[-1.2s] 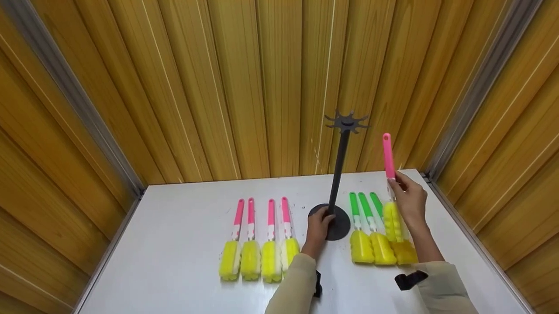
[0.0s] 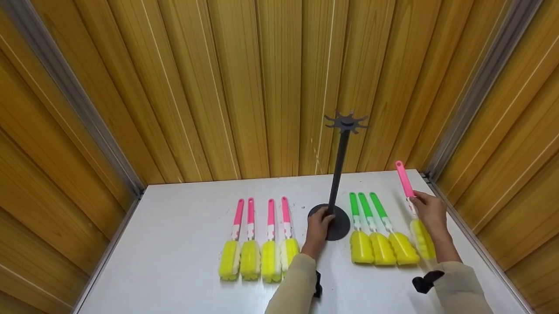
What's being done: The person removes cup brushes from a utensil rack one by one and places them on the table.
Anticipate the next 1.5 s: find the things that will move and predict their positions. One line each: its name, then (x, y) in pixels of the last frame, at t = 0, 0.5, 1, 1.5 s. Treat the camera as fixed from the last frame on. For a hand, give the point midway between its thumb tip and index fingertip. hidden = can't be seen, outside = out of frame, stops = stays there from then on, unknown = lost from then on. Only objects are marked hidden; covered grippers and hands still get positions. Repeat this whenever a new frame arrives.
pink-handled yellow sponge cup brush: (414, 210) (410, 216) (407, 224) (405, 226)
right hand: (418, 196) (414, 204) (413, 213) (409, 214)

